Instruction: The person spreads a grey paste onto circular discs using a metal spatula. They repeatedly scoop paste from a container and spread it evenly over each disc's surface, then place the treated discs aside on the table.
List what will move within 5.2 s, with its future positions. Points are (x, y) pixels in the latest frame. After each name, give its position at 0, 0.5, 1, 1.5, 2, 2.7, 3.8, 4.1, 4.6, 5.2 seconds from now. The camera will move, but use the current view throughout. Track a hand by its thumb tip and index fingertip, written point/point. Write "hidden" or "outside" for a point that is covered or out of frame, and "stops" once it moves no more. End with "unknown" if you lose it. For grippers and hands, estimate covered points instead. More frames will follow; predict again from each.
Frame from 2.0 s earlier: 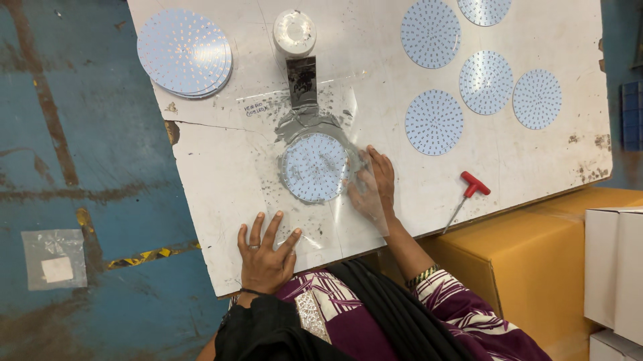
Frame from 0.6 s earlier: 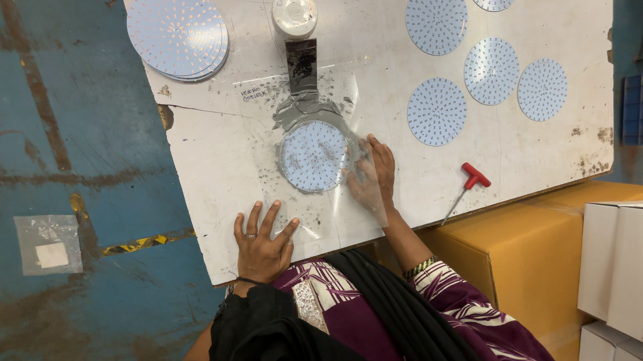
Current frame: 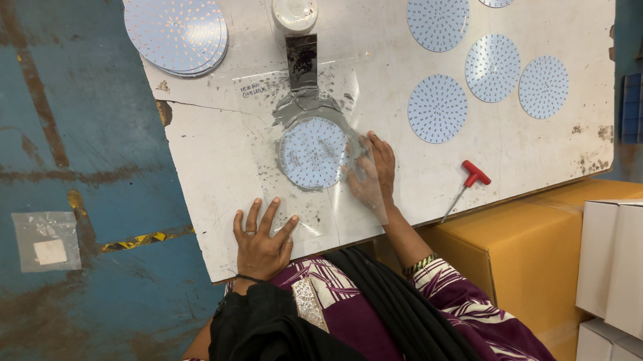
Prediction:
flat metal spatula: (302, 62) (302, 62) (302, 62) (302, 62) (302, 62) (302, 62) (303, 82) (304, 94) (293, 128) (305, 178)
left hand: (288, 238)/(297, 219) (289, 238)/(297, 220) (289, 238)/(297, 219) (288, 236)/(297, 217) (293, 234)/(300, 218) (299, 234)/(309, 220) stops
right hand: (347, 168)/(356, 163) (348, 167)/(356, 164) (347, 167)/(355, 159) (348, 165)/(357, 152) (361, 161)/(364, 140) (385, 172)/(382, 161) (308, 85)/(302, 83) (317, 97)/(305, 92) (308, 131)/(290, 128) (318, 171)/(298, 171)

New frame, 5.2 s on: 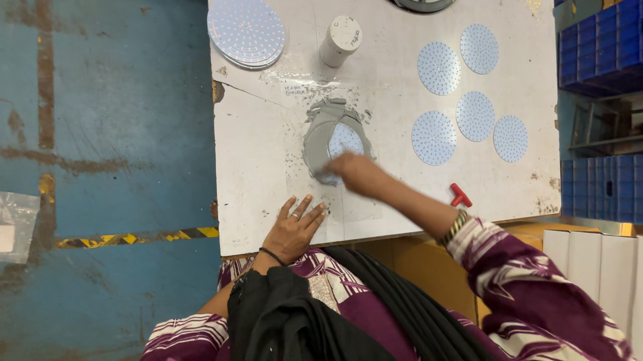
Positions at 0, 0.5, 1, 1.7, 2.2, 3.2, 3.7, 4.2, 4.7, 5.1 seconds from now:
flat metal spatula: (325, 172) (318, 171) (330, 133) (349, 175) (330, 129) (328, 159) (335, 117) (317, 126) (354, 131) (355, 134)
right hand: (339, 166)/(321, 165) (326, 172)/(318, 170) (344, 131)/(327, 133) (359, 182)/(346, 173) (345, 134)/(332, 131) (344, 161)/(328, 161) (349, 130)/(336, 127) (334, 120)/(317, 126) (365, 130)/(346, 128) (368, 130)/(346, 128)

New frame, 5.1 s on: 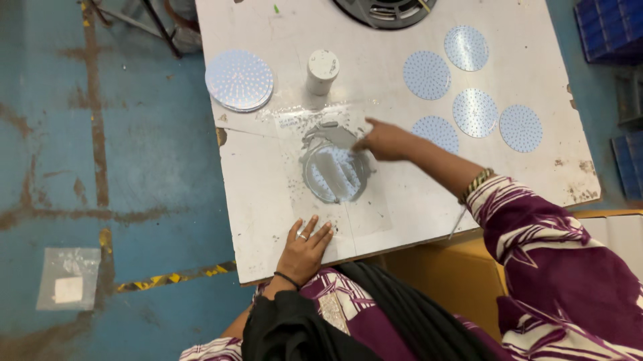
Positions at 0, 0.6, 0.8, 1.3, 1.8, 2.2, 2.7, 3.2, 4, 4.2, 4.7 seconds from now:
flat metal spatula: (357, 149) (346, 154) (365, 169) (310, 169) (343, 193) (313, 173) (322, 156) (365, 166) (342, 168) (345, 164) (361, 166)
right hand: (368, 144)/(347, 145) (361, 149)/(345, 159) (384, 165)/(366, 170) (324, 164)/(311, 168) (352, 186)/(339, 189) (326, 168)/(319, 173) (332, 155)/(322, 157) (372, 159)/(359, 165) (351, 168)/(341, 172) (350, 160)/(342, 165) (378, 160)/(356, 166)

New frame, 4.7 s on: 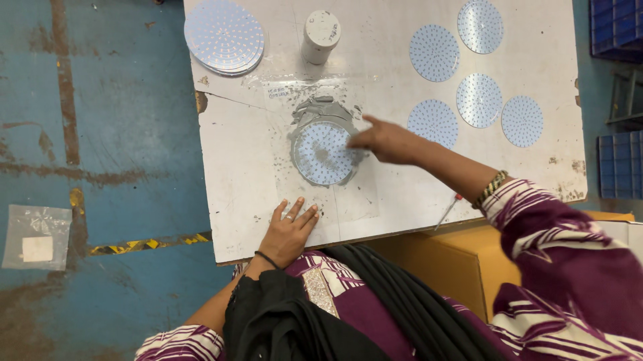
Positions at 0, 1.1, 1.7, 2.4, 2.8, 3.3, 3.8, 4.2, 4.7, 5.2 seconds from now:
flat metal spatula: (352, 148) (307, 142) (352, 148) (366, 115) (362, 110) (361, 111) (353, 89) (352, 95) (342, 94) (315, 100)
left hand: (304, 228)/(315, 214) (305, 226)/(316, 212) (306, 225)/(315, 211) (305, 222)/(316, 210) (311, 218)/(316, 215) stops
right hand: (369, 144)/(346, 148) (313, 134)/(308, 143) (352, 149)/(347, 151) (366, 121)/(353, 119) (369, 115)/(358, 104) (368, 114)/(359, 112) (357, 95)/(356, 94) (356, 99)/(359, 99) (347, 97)/(351, 95) (323, 97)/(322, 94)

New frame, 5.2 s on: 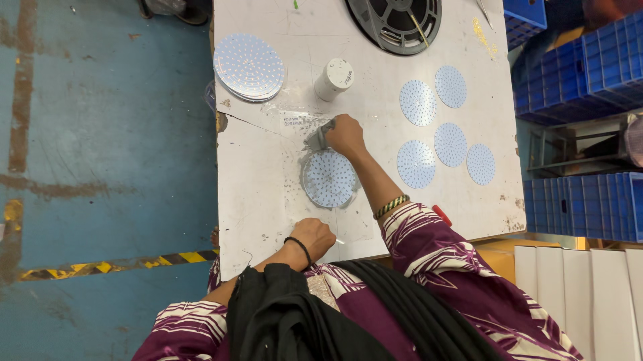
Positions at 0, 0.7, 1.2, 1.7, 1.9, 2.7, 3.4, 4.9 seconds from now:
flat metal spatula: (325, 132) (314, 122) (347, 130) (346, 123) (314, 144) (362, 150) (354, 130) (380, 99)
clear plastic stencil sheet: (330, 178) (330, 178) (330, 178) (330, 178) (330, 178) (330, 178) (330, 178) (355, 138)
left hand: (320, 241)/(320, 244) (320, 240)/(319, 242) (317, 240)/(315, 242) (317, 239)/(315, 241) (316, 239)/(314, 241) (314, 241)/(313, 241) (313, 239)/(311, 241) (361, 164)/(368, 160)
right hand: (333, 130)/(332, 128) (334, 129)/(318, 125) (362, 128)/(344, 133) (350, 130)/(334, 128) (312, 139)/(302, 145) (359, 145)/(349, 153) (371, 147)/(347, 143) (349, 206)/(345, 199)

